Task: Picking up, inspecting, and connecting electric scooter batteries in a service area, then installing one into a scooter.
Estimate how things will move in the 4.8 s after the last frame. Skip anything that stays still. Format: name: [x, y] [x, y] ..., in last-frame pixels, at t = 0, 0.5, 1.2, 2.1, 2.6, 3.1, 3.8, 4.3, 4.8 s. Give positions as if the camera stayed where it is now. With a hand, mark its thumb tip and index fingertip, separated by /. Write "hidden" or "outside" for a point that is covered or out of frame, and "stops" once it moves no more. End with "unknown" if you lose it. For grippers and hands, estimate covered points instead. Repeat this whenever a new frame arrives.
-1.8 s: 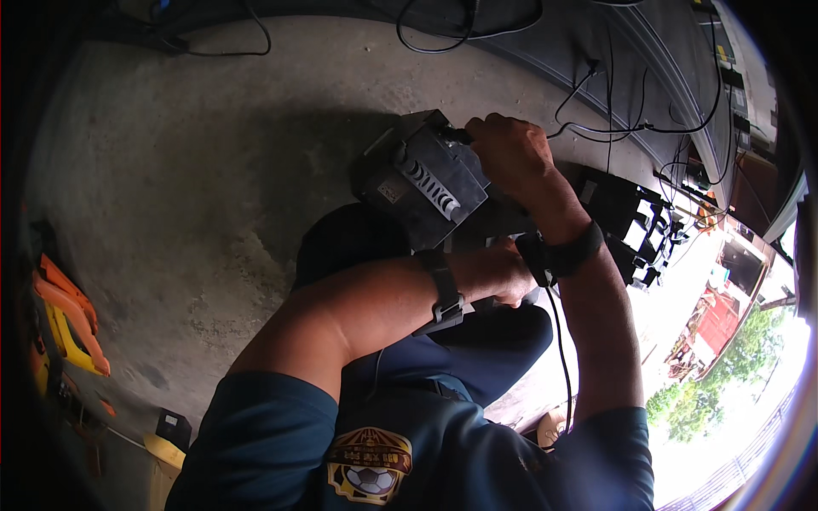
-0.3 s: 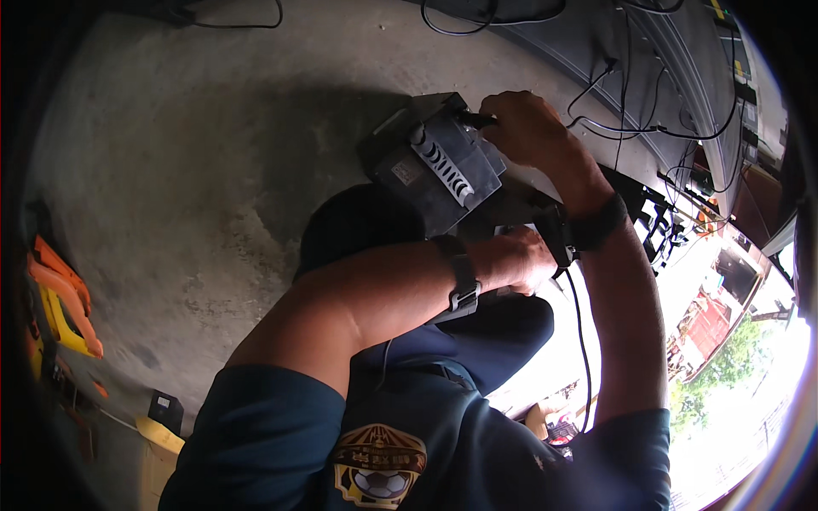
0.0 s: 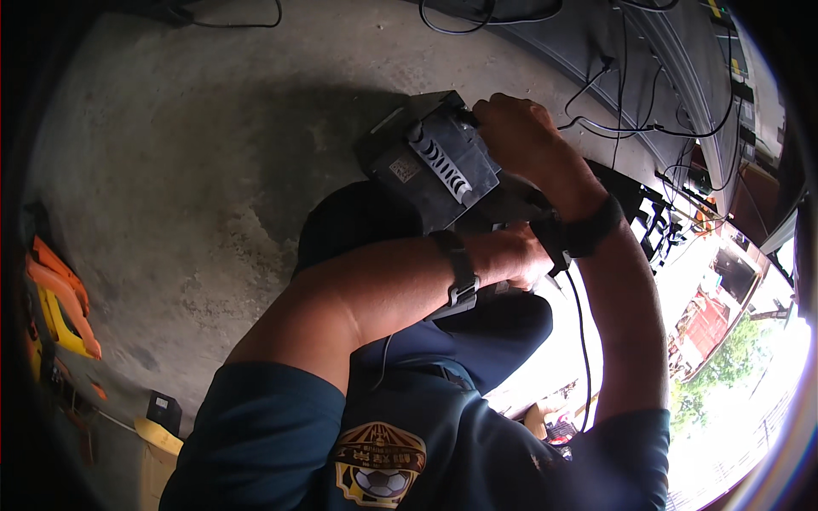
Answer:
black charging cable with plug: [469, 118] [461, 118] [473, 122] [469, 117] [450, 106] [439, 89] [438, 63] [438, 73] [426, 71]
left hand: [521, 279]/[535, 262] [522, 285]/[532, 273] [513, 284]/[520, 273] [517, 284]/[528, 267] [450, 121]/[440, 100] [447, 88]/[444, 76] [451, 36]/[444, 48] [441, 63]/[442, 52] [425, 61]/[434, 49]
right hand: [491, 133]/[485, 124] [479, 136]/[475, 128] [491, 144]/[490, 125] [492, 141]/[480, 130] [467, 124]/[460, 100] [567, 181]/[590, 154] [575, 203]/[577, 188] [575, 203]/[575, 188] [572, 196]/[573, 184]

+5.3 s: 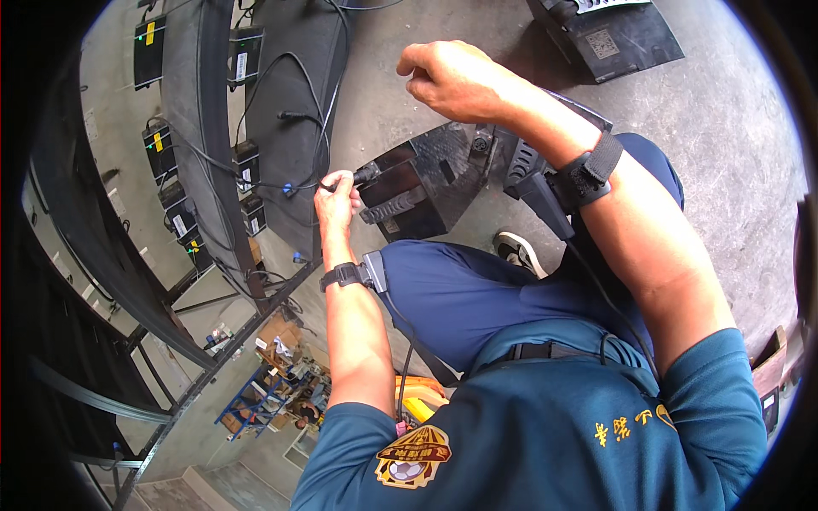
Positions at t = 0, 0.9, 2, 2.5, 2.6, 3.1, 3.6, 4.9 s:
left hand: [350, 177]/[349, 175] [355, 183]/[349, 173] [357, 178]/[352, 169] [361, 184]/[355, 174] stops

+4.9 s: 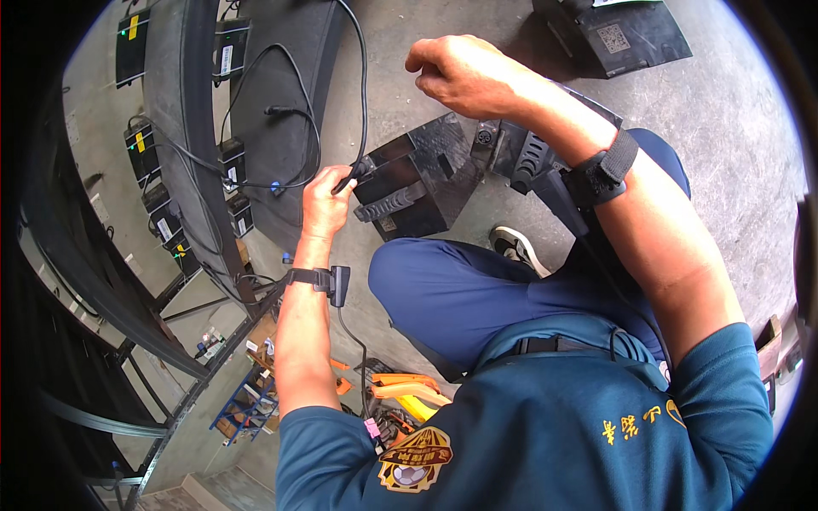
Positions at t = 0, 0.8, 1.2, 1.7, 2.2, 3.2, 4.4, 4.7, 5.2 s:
black battery pack with grey handle: [530, 155] [530, 155] [530, 155] [530, 155] [530, 155] [530, 155] [512, 144] [547, 141] [659, 251]
black charging cable with plug: [350, 175] [354, 172] [352, 171] [347, 176] [344, 171] [330, 177] [328, 190] stops
left hand: [354, 182]/[350, 172] [352, 182]/[348, 173] [353, 180]/[346, 172] [352, 173]/[345, 173] [354, 167]/[348, 173] [369, 164]/[356, 165] [369, 168]/[357, 169] [412, 244]/[401, 236] [445, 443]/[446, 447]
right hand: [424, 77]/[419, 64] [424, 78]/[417, 67] [425, 81]/[418, 68] [424, 80]/[418, 68] [417, 77]/[413, 65] [433, 86]/[426, 74] [539, 149]/[524, 127] [576, 170]/[568, 157] [644, 290]/[652, 281]

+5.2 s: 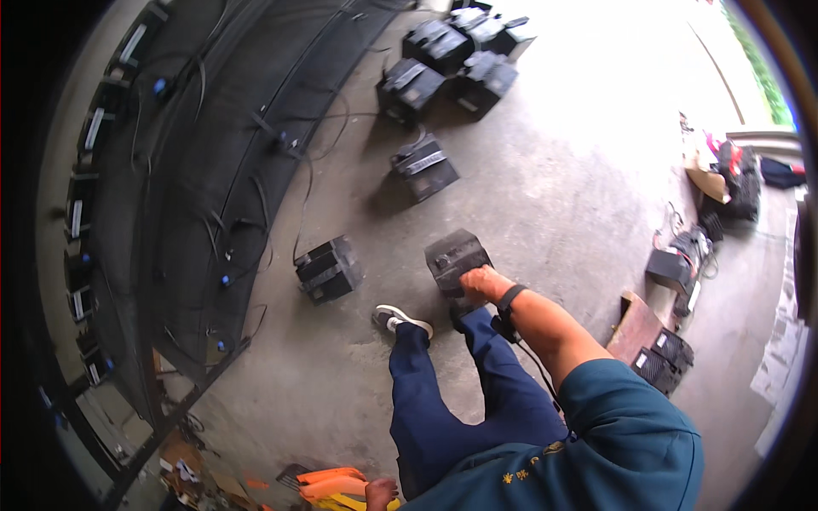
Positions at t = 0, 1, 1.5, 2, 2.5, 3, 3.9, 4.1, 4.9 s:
black battery pack with grey handle: [459, 264] [619, 325] [672, 210] [691, 112] outside outside outside outside hidden
left hand: [389, 477]/[392, 482] [402, 275]/[398, 285] [523, 30]/[520, 34] [648, 3]/[644, 10] outside outside outside outside unknown
right hand: [467, 293]/[471, 289] [604, 347]/[603, 351] [659, 247]/[654, 254] [684, 117]/[683, 126] outside outside outside outside outside

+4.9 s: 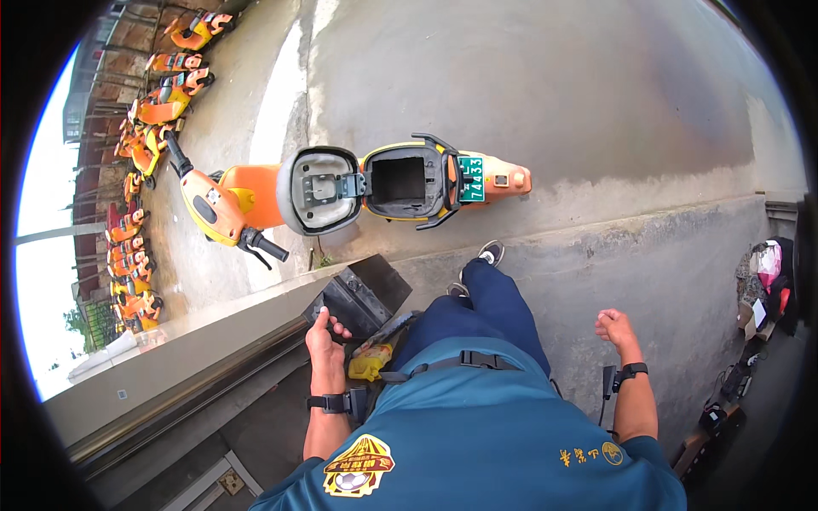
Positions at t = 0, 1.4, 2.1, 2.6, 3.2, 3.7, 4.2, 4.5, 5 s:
black battery pack with grey handle: [359, 298] [362, 183] [372, 164] [377, 167] [389, 172] [388, 174] [389, 179] stops
scooter power connector with blue ring: hidden hidden hidden hidden [427, 217] [421, 198] [412, 191] stops
left hand: [321, 306]/[330, 316] [355, 180]/[355, 190] [343, 161]/[347, 174] [346, 163]/[350, 174] [359, 161]/[361, 170] [365, 172]/[365, 179] [385, 189]/[385, 192] [388, 196]/[389, 197] [389, 195]/[391, 197]
right hand: [600, 313]/[598, 313] [435, 210]/[441, 210] [429, 218]/[435, 220] [433, 212]/[428, 220] [415, 222]/[415, 225] [412, 205]/[419, 208] [411, 197]/[415, 206] [410, 189]/[412, 202] [412, 189]/[412, 201]

